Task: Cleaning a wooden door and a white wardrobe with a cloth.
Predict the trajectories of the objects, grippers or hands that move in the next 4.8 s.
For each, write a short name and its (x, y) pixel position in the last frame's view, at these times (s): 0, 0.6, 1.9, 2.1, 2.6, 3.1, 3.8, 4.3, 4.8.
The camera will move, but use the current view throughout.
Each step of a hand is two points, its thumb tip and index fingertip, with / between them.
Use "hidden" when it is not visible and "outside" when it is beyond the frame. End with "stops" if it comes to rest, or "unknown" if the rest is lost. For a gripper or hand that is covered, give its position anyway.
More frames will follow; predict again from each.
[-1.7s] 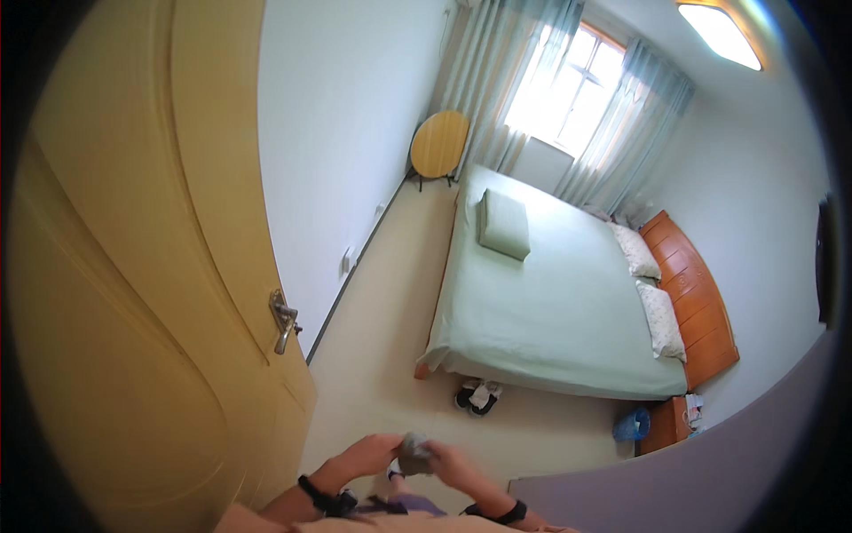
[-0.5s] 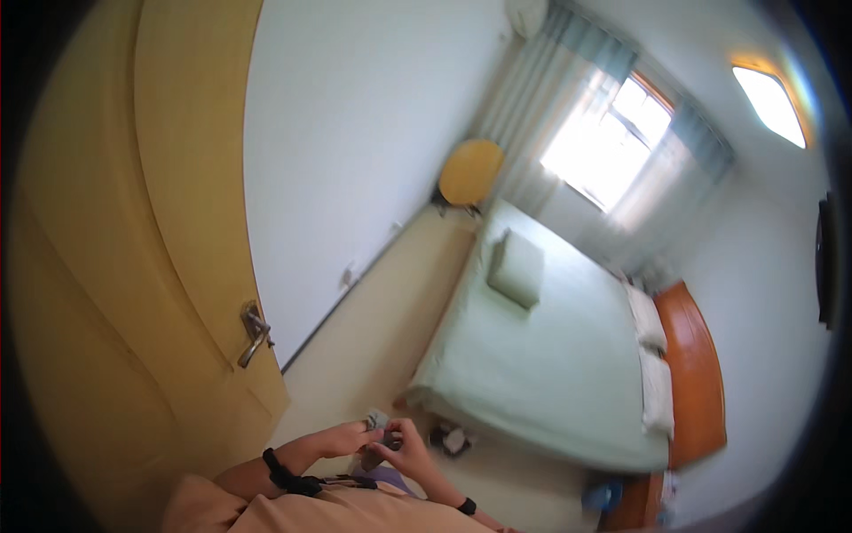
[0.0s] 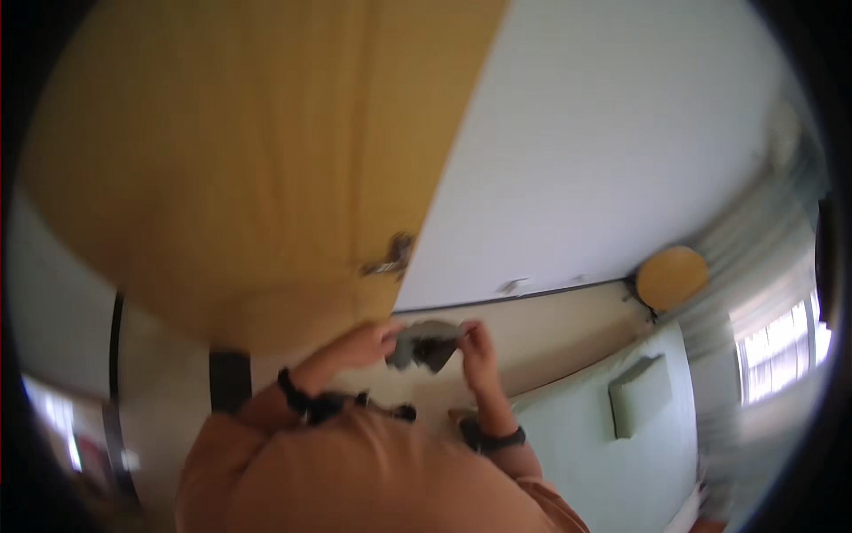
gray cleaning cloth: (426, 344) (265, 342) (343, 89) (351, 90) outside outside hidden hidden outside
left hand: (393, 340)/(404, 334) (207, 326)/(214, 313) (250, 29)/(253, 29) (261, 31)/(264, 25) (211, 101)/(204, 60) (253, 144)/(246, 113) (244, 146)/(240, 115) (199, 118)/(196, 91) (167, 139)/(158, 116)
right hand: (459, 332)/(460, 329) (341, 323)/(340, 305) (375, 69)/(381, 28) (386, 79)/(383, 29) outside unknown

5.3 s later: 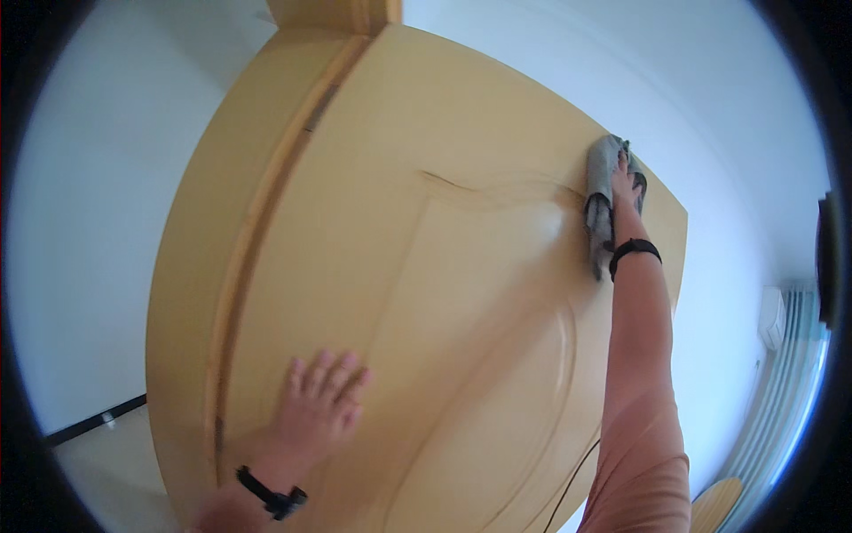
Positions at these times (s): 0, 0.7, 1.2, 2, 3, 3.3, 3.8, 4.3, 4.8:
gray cleaning cloth: (606, 197) (376, 170) (549, 248) (642, 295) (276, 297) (498, 290) (630, 368) (631, 350) (453, 284)
left hand: (357, 407)/(365, 373) (368, 450)/(379, 414) (262, 377)/(265, 329) (257, 357)/(258, 311) (298, 464)/(306, 432) (260, 414)/(268, 373) (213, 338)/(216, 290) (221, 343)/(225, 300) (243, 444)/(242, 409)
right hand: (611, 167)/(619, 151) (364, 93)/(371, 57) (584, 174)/(589, 144) (638, 256)/(651, 230) (296, 212)/(307, 155) (534, 209)/(547, 171) (643, 328)/(652, 300) (634, 311)/(643, 285) (458, 222)/(482, 179)

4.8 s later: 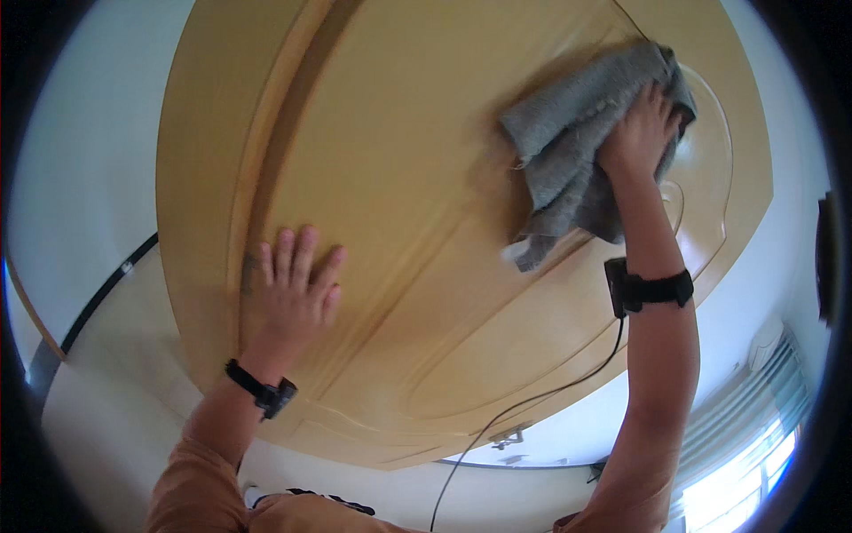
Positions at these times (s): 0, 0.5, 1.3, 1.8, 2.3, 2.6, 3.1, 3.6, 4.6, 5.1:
gray cleaning cloth: (586, 147) (344, 166) (670, 256) (663, 329) (660, 241) (504, 90) (396, 147) (440, 188) (383, 328) (437, 250)
left hand: (334, 282)/(338, 243) (335, 297)/(332, 257) (255, 160)/(243, 107) (265, 149)/(227, 101) (314, 203)/(274, 135) (315, 300)/(325, 254) (320, 323)/(329, 289) (258, 299)/(281, 280) (193, 355)/(206, 351) (231, 346)/(246, 343)
right hand: (611, 95)/(642, 69) (338, 126)/(334, 71) (690, 237)/(700, 218) (667, 307)/(684, 292) (664, 219)/(693, 195) (505, 33)/outside (431, 92)/(458, 59) (497, 78)/(540, 48) (378, 324)/(396, 331) (536, 163)/(569, 156)

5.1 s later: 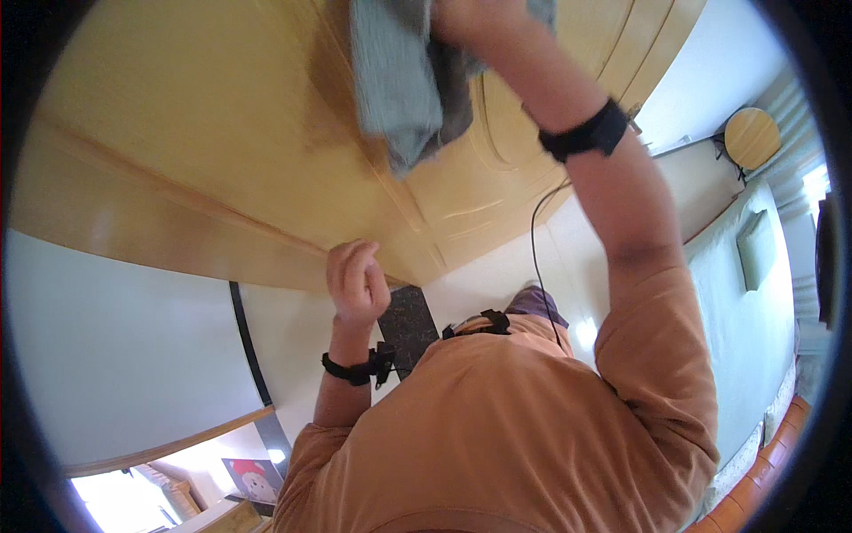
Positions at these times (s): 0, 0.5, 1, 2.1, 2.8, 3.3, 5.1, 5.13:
gray cleaning cloth: (415, 73) (467, 192) (504, 193) (587, 14) (467, 180) (476, 151) (314, 337) (317, 336)
left hand: (366, 254)/(371, 243) (350, 229)/(352, 216) (382, 139)/(351, 92) (376, 194)/(360, 172) (250, 261)/(215, 266) (240, 256)/(221, 232) (311, 319)/(315, 304) (310, 320)/(315, 305)
right hand: outside (471, 206)/(477, 201) (509, 208)/(509, 204) unknown

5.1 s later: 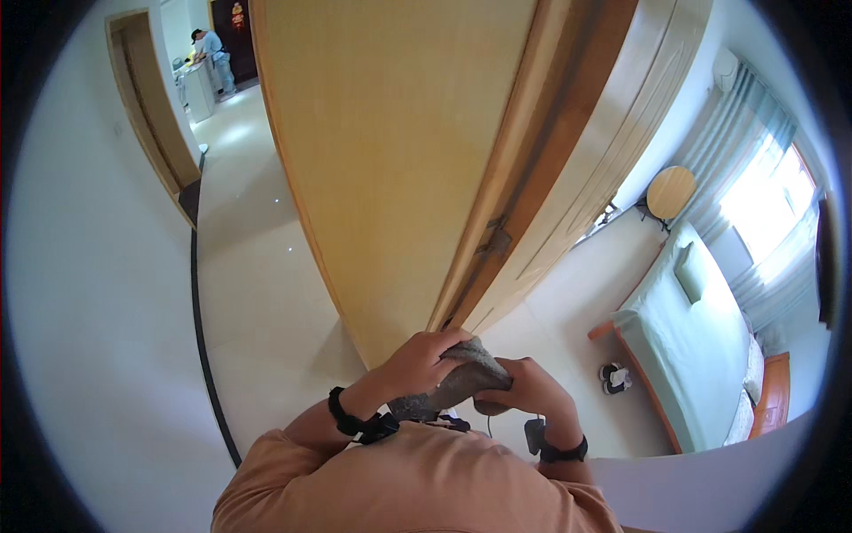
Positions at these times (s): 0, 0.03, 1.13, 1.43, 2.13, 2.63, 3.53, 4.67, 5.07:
gray cleaning cloth: (459, 378) (459, 379) (453, 371) (447, 364) (458, 381) (493, 390) (494, 371) outside (554, 201)
left hand: (465, 355)/(472, 337) (463, 357)/(470, 338) (428, 320)/(432, 325) (410, 318)/(412, 320) (416, 365)/(422, 340) (436, 373)/(432, 366) (487, 346)/(495, 330) (411, 266)/(423, 242) (413, 257)/(423, 235)
right hand: (482, 398)/(486, 371) (480, 398)/(483, 373) (490, 416)/(497, 375) (503, 401)/(516, 363) (516, 394)/(526, 377) (545, 390)/(545, 392) (513, 365)/(496, 347) (662, 12)/outside (512, 235)/(548, 204)

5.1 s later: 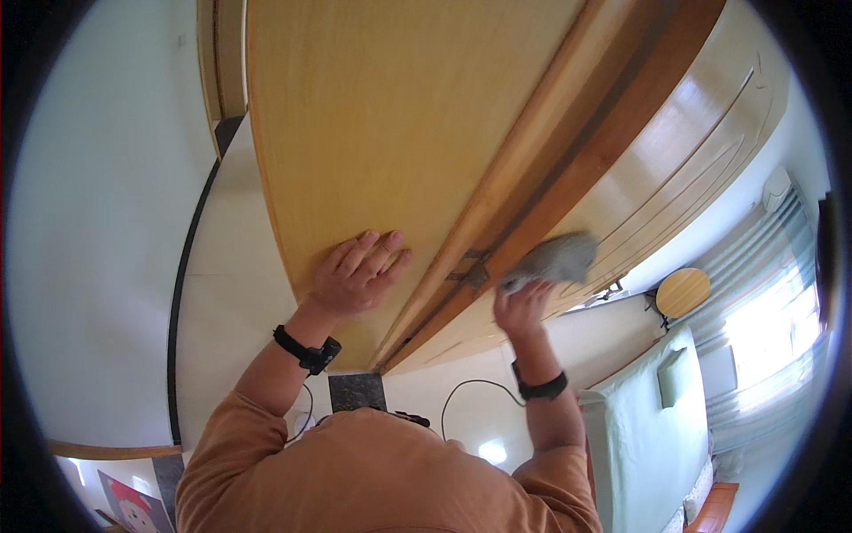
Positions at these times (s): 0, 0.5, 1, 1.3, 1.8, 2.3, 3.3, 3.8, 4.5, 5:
gray cleaning cloth: (552, 261) (641, 149) (693, 134) (605, 197) (563, 236) (722, 65) (742, 95) (758, 92) (738, 147) (604, 275)
left hand: (389, 267)/(406, 249) (380, 266)/(398, 246) (389, 285)/(405, 265) (372, 274)/(389, 260) (400, 277)/(393, 247) (463, 281)/(426, 249) (454, 299)/(443, 264) (435, 288)/(405, 263) (427, 276)/(369, 265) (457, 288)/(405, 263)
right hand: (499, 280)/(545, 262) (596, 176)/(649, 148) (646, 146)/(684, 128) (560, 218)/(590, 184) (550, 266)/(559, 245) (697, 96)/(726, 58) (734, 113)/(753, 92) (749, 103)/(759, 98) (735, 151)/(742, 145) (606, 272)/(615, 266)

